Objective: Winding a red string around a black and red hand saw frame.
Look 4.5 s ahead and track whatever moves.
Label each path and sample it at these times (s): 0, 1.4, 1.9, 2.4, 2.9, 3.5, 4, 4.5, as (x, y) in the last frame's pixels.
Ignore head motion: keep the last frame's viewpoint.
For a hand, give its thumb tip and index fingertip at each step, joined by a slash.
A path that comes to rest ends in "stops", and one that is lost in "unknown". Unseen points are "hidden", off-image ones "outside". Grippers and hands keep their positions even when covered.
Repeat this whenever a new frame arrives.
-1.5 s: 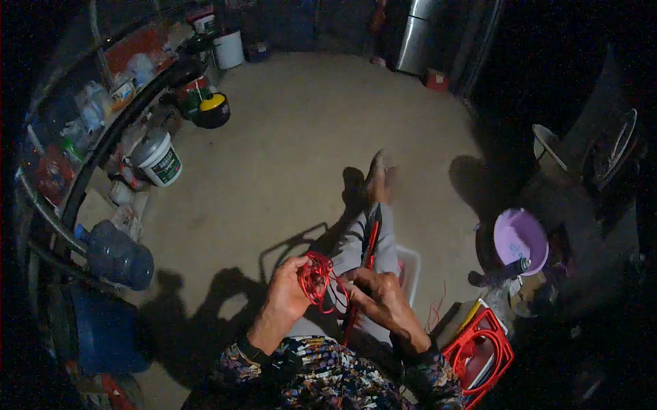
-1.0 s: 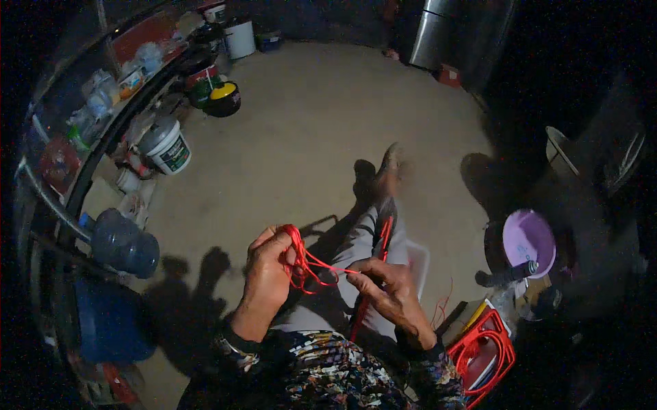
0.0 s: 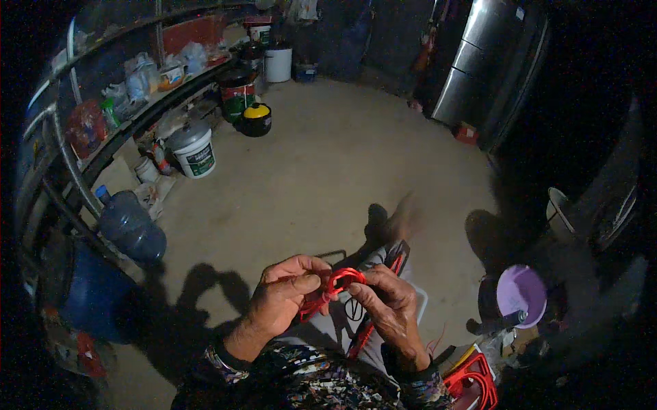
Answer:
red string: (337, 284) (389, 302) (416, 301) (421, 304) (420, 312) (425, 346) (394, 335) (375, 340)
left hand: (315, 278)/(327, 270) (386, 306)/(389, 297) (411, 310)/(410, 310) (414, 319)/(412, 316) (414, 322)/(412, 321) (414, 345)/(412, 341) (383, 339)/(383, 334) (369, 353)/(368, 349)
right hand: (355, 288)/(352, 280) (402, 303)/(401, 299) (418, 320)/(425, 311) (422, 321)/(426, 316) (427, 318)/(431, 318) (438, 323)/(437, 325) (416, 345)/(414, 347) (410, 353)/(407, 355)

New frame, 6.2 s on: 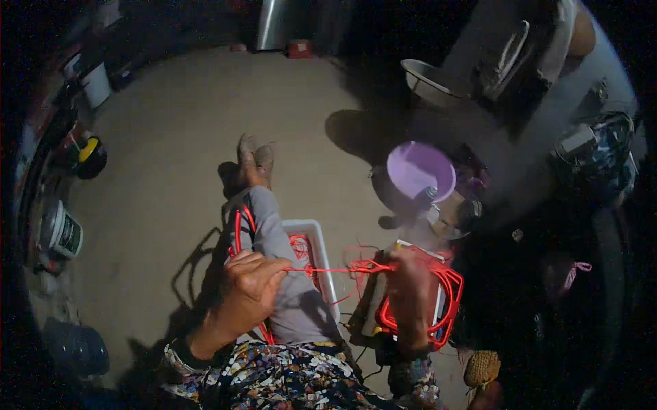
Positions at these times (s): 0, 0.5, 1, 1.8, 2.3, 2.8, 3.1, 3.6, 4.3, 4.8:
red string: (361, 268) (391, 278) (371, 284) (254, 273) (252, 243) (262, 255) (287, 261) (310, 266) (301, 269) (293, 271)
black and red saw frame: (238, 246) (238, 246) (238, 246) (238, 246) (238, 246) (239, 251) (255, 244) (256, 240) (251, 240) (249, 238)
left hand: (278, 275)/(282, 267) (290, 285)/(293, 279) (279, 287)/(283, 281) (206, 263)/(216, 258) (182, 270)/(186, 263) (247, 261)/(252, 252) (267, 262)/(274, 257) (278, 264)/(295, 257) (283, 259)/(292, 255) (272, 258)/(282, 252)
right hand: (402, 259)/(395, 255) (442, 258)/(438, 258) (419, 269)/(416, 262) (357, 301)/(353, 302) (392, 224)/(386, 231) (264, 265)/(264, 257) (294, 263)/(300, 273) (320, 264)/(325, 276) (315, 275)/(320, 288) (304, 272)/(304, 286)

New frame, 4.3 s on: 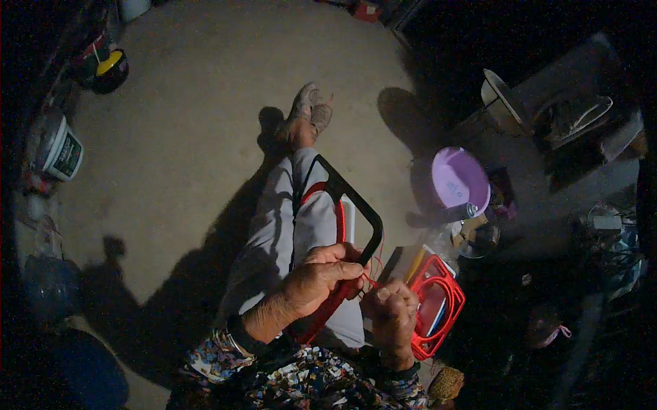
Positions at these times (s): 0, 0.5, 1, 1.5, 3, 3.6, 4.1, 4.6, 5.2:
red string: (371, 280) (358, 278) (343, 262) (378, 205) (351, 198) (355, 192) (348, 169) (365, 168) (336, 173)
black and red saw frame: (337, 244) (343, 248) (347, 291) stops
left hand: (357, 267)/(365, 262) (342, 261)/(352, 255) (319, 240)/(318, 218) (358, 213)/(364, 209) (335, 205)/(338, 202) (347, 199)/(353, 197) (336, 184)/(337, 163) (354, 178)/(355, 161) (320, 180)/(319, 168)
right hand: (387, 292)/(384, 304) (373, 284)/(366, 296) (394, 247)/(387, 243) (408, 213)/(393, 205) (384, 218)/(376, 207) (381, 217)/(374, 211) (366, 189)/(356, 173) (368, 195)/(368, 178) (357, 187)/(350, 171)

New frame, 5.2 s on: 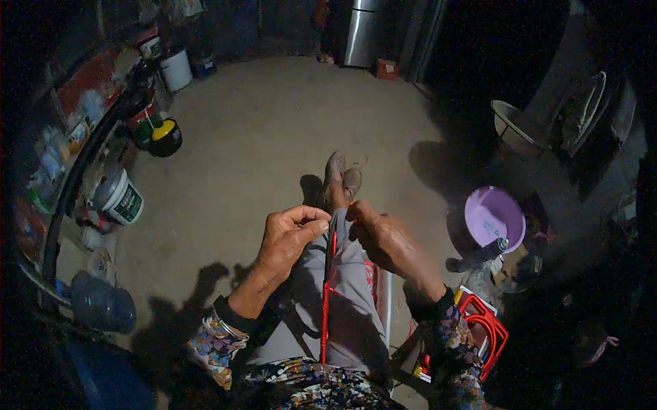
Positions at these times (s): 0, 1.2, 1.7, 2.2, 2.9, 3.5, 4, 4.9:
red string: (345, 220) (327, 270) (370, 271) (363, 286) (343, 274) (354, 313) (351, 305) (367, 313)
left hand: (327, 225)/(329, 217) (316, 268)/(321, 264) (319, 283)/(329, 277) (331, 297)/(339, 289) (329, 292)/(336, 285) (330, 292)/(336, 280) (333, 295)/(338, 279) (342, 295)/(343, 280)
right hand: (367, 231)/(360, 219) (329, 262)/(328, 255) (444, 311)/(444, 299) (467, 344)/(464, 343) (348, 293)/(345, 288) (402, 370)/(402, 362) (368, 336)/(369, 334) (400, 355)/(397, 347)

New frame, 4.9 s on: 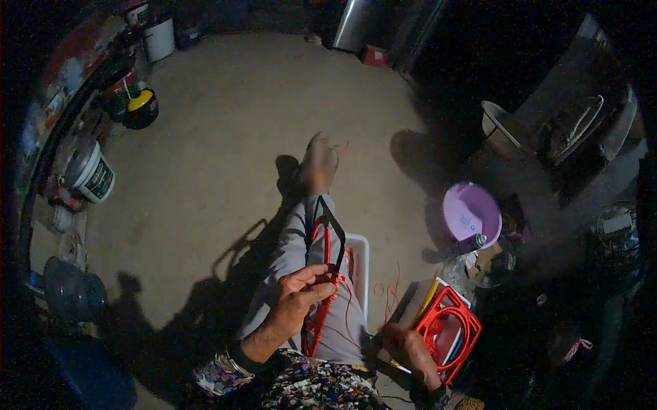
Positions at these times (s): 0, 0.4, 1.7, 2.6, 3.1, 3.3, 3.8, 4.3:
red string: (348, 302) (345, 289) (351, 287) (307, 265) (299, 240) (298, 234) (295, 270) (290, 236)
left hand: (330, 287)/(329, 270) (326, 286)/(326, 270) (340, 286)/(340, 272) (296, 268)/(299, 272) (293, 230)/(299, 242) (295, 247)/(298, 250) (294, 252)/(299, 250) (288, 250)/(289, 243)
right hand: (383, 346)/(379, 337) (342, 295)/(340, 298) (360, 297)/(352, 311) (354, 296)/(351, 285) (334, 281)/(329, 284) (319, 260)/(319, 263) (312, 262)/(311, 257) (309, 273)/(309, 261)

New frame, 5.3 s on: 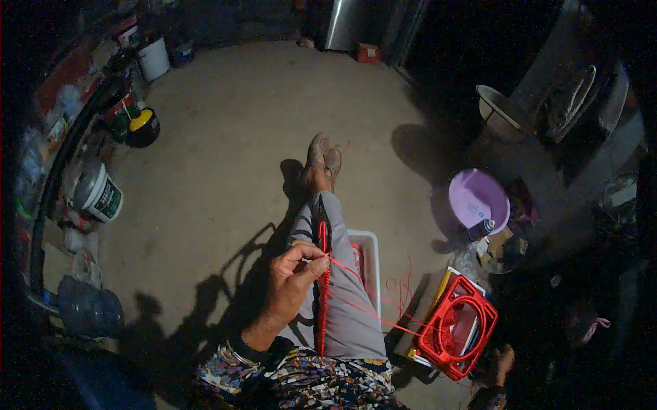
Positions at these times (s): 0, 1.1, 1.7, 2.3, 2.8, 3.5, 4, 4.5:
red string: (354, 287) (321, 276) (354, 291) (341, 273) (327, 284) (344, 283) (365, 268) (391, 288)
black and red saw frame: (322, 277) (322, 272) (324, 273) (324, 264) (319, 258) (324, 264) (340, 264) (354, 261)
left hand: (325, 264)/(322, 261) (317, 267)/(314, 263) (319, 271)/(319, 261) (324, 279)/(326, 263) (324, 279)/(330, 267) (325, 267)/(336, 266) (347, 264)/(357, 266) (371, 270)/(376, 275)
right hand: (498, 349)/(500, 346) (331, 302)/(333, 299) (387, 308)/(391, 301) (357, 277)/(355, 286) (323, 306)/(332, 314) (359, 295)/(358, 307) (378, 281)/(388, 277) (406, 288)/(405, 298)

